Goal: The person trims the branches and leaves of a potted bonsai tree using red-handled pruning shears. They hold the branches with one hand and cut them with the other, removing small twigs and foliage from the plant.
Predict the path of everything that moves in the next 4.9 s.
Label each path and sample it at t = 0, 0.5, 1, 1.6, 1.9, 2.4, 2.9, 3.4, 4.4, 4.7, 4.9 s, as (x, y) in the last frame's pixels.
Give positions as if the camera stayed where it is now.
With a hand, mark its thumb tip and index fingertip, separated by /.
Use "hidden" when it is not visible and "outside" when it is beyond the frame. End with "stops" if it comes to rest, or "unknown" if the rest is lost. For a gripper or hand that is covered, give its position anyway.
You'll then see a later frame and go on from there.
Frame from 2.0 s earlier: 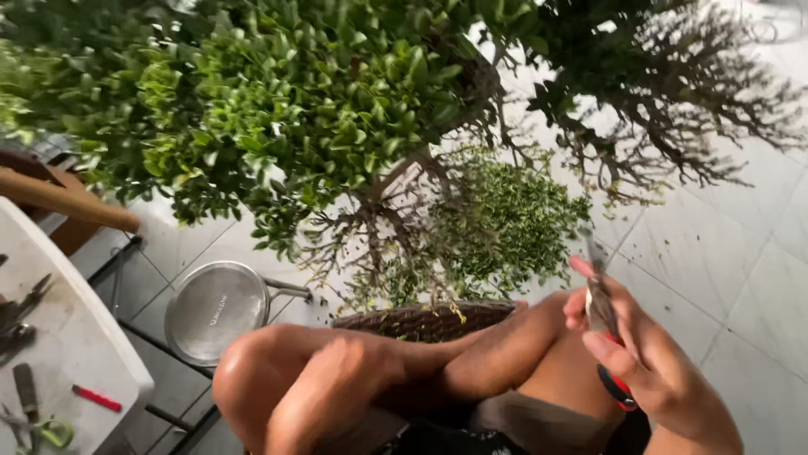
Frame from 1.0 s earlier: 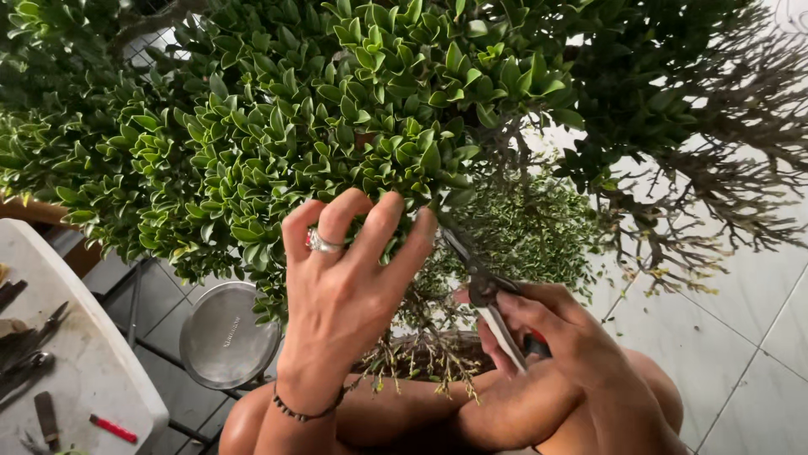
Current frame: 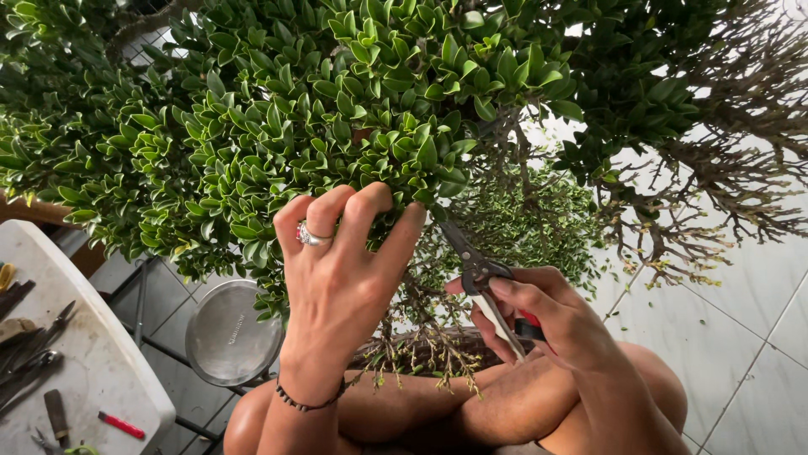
red-and-white pruning shears: (481, 276) (480, 273) (477, 273) (475, 269) (516, 271) (520, 261) (519, 245) (521, 240) (535, 215) stops
left hand: (394, 216)/(416, 215) (397, 219)/(415, 217) (413, 225)/(407, 214) (386, 221)/(403, 204) (387, 217)/(402, 199) (389, 218)/(400, 211) (379, 217)/(397, 218) (380, 218)/(397, 218) (377, 216)/(397, 214) (376, 214)/(394, 216) (373, 217)/(389, 212)
right hand: (494, 289)/(458, 305) (485, 290)/(448, 289) (486, 295)/(452, 290) (479, 289)/(444, 288) (515, 308)/(528, 248) (525, 301)/(537, 228) (535, 283)/(532, 212) (537, 280)/(524, 213) (568, 244)/(535, 182) (562, 243)/(526, 191) (557, 247)/(532, 197)

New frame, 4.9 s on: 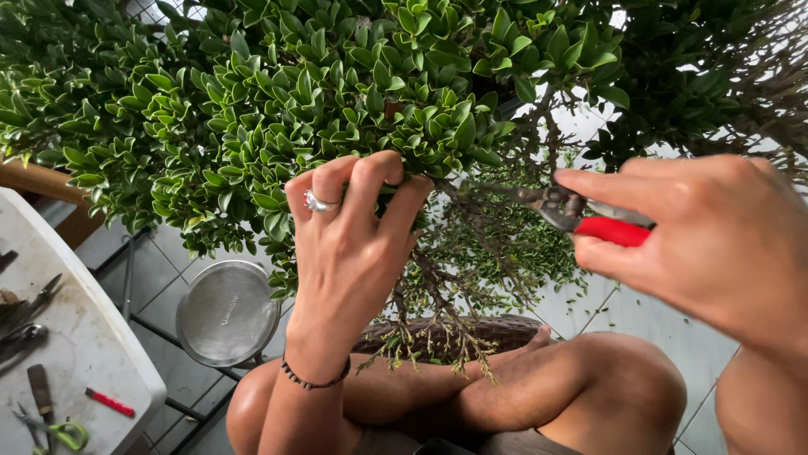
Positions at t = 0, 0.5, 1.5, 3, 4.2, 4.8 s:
red-and-white pruning shears: (561, 206) (498, 261) (474, 258) (473, 269) (456, 244) (464, 249)
left hand: (403, 197)/(422, 193) (408, 228)/(422, 190) (401, 221)/(418, 212) (400, 202)/(406, 193) (409, 196)/(411, 188) (407, 195)/(410, 184)
right hand: (586, 237)/(562, 186) (503, 289)/(505, 321) (491, 272)/(457, 291) (466, 287)/(457, 274) (451, 263)/(455, 265) (463, 282)/(475, 227)

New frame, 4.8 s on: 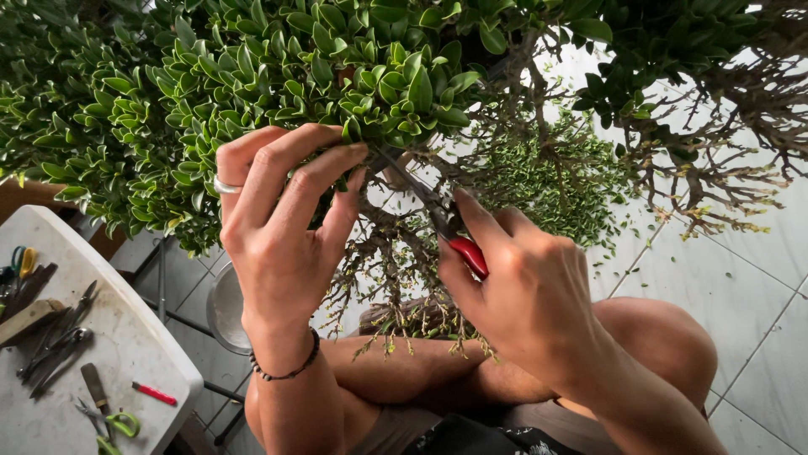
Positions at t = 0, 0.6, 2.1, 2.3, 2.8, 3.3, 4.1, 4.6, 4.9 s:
red-and-white pruning shears: (446, 221) (448, 215) (453, 208) (443, 204) (442, 199) (487, 237) (470, 244) (475, 238) (489, 239)
left hand: (360, 168)/(363, 157) (361, 167)/(363, 154) (361, 162)/(362, 152) (362, 163)/(362, 150) (362, 164)/(360, 149) (364, 185)/(370, 161) (371, 174)/(375, 167) (376, 176)/(377, 170) (379, 175)/(377, 169)
right hand: (446, 257)/(456, 196) (446, 248)/(464, 188) (451, 236)/(474, 180) (440, 237)/(464, 175) (437, 232)/(459, 176) (491, 270)/(490, 218) (474, 274)/(484, 223) (488, 272)/(492, 223) (493, 268)/(505, 220)

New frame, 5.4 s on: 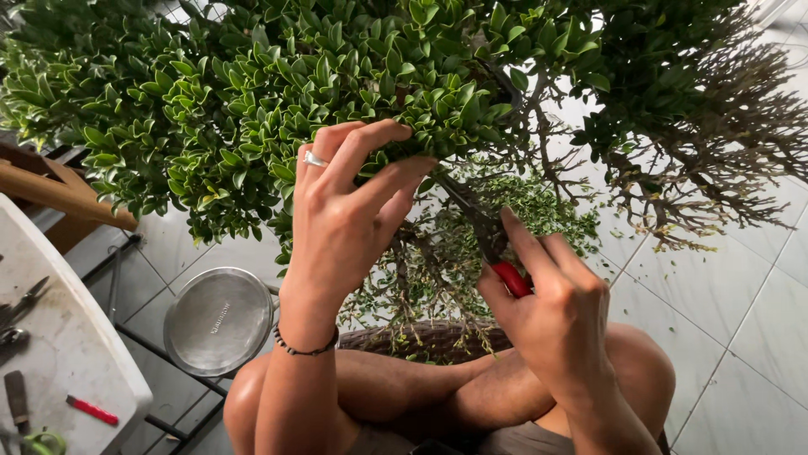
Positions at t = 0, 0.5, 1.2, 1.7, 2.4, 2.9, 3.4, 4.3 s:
red-and-white pruning shears: (490, 239) (493, 242) (496, 243) (481, 256) (474, 257) (474, 249) (520, 245) (531, 247)
left hand: (420, 174)/(433, 170) (418, 169)/(427, 169) (419, 171)/(426, 171) (419, 179)/(429, 178) (421, 190)/(430, 178) (418, 192)/(424, 188) (411, 193)/(419, 171) (411, 171)/(429, 169)
right hand: (499, 269)/(507, 219) (500, 273)/(508, 224) (498, 273)/(501, 231) (488, 279)/(482, 304) (478, 277)/(468, 308) (478, 275)/(462, 292) (523, 275)/(532, 219) (532, 277)/(537, 229)

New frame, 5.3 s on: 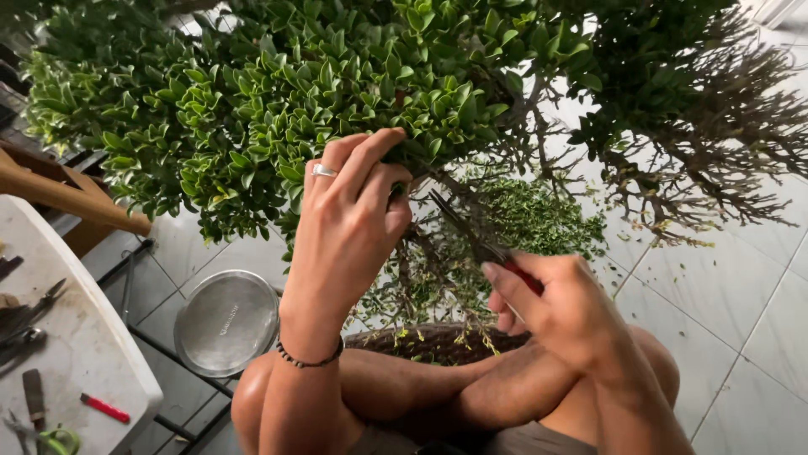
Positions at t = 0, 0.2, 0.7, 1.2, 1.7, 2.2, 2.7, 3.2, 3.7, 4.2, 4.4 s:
red-and-white pruning shears: (487, 258) (479, 241) (472, 233) (527, 222) (510, 214) (508, 210) (507, 211) (517, 217) (511, 219) (513, 205) (512, 204)
left hand: (399, 200)/(405, 187) (399, 200)/(403, 189) (401, 199)/(405, 193) (399, 188)/(420, 153) (413, 183)/(422, 156) (411, 183)/(421, 156) (412, 183)/(420, 156) (406, 184)/(423, 159) (405, 185)/(421, 168) (404, 184)/(419, 176) (407, 183)/(422, 177)
right hand: (488, 278)/(500, 312) (478, 262)/(485, 302) (471, 249)/(479, 290) (527, 260)/(543, 198) (526, 246)/(527, 188) (528, 241)/(528, 186) (525, 243)/(525, 189) (522, 247)/(527, 196) (514, 246)/(516, 200) (517, 235)/(516, 194) (522, 236)/(516, 199)

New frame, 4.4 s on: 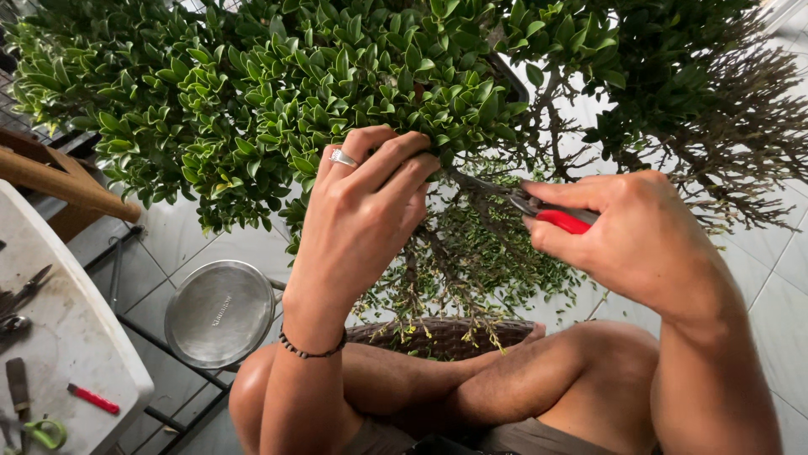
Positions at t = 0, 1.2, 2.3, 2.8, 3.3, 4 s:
red-and-white pruning shears: (525, 202) (502, 228) (491, 232) (496, 244) (472, 236) (463, 229)
left hand: (422, 178)/(439, 172) (443, 188)/(444, 172) (436, 189)/(442, 176) (415, 190)/(416, 176) (403, 203)/(416, 202) (394, 209)/(405, 207)
right hand: (535, 235)/(529, 198) (498, 256)/(521, 284) (487, 255)/(497, 284) (494, 270)/(503, 300) (475, 259)/(472, 303) (479, 240)/(428, 266)

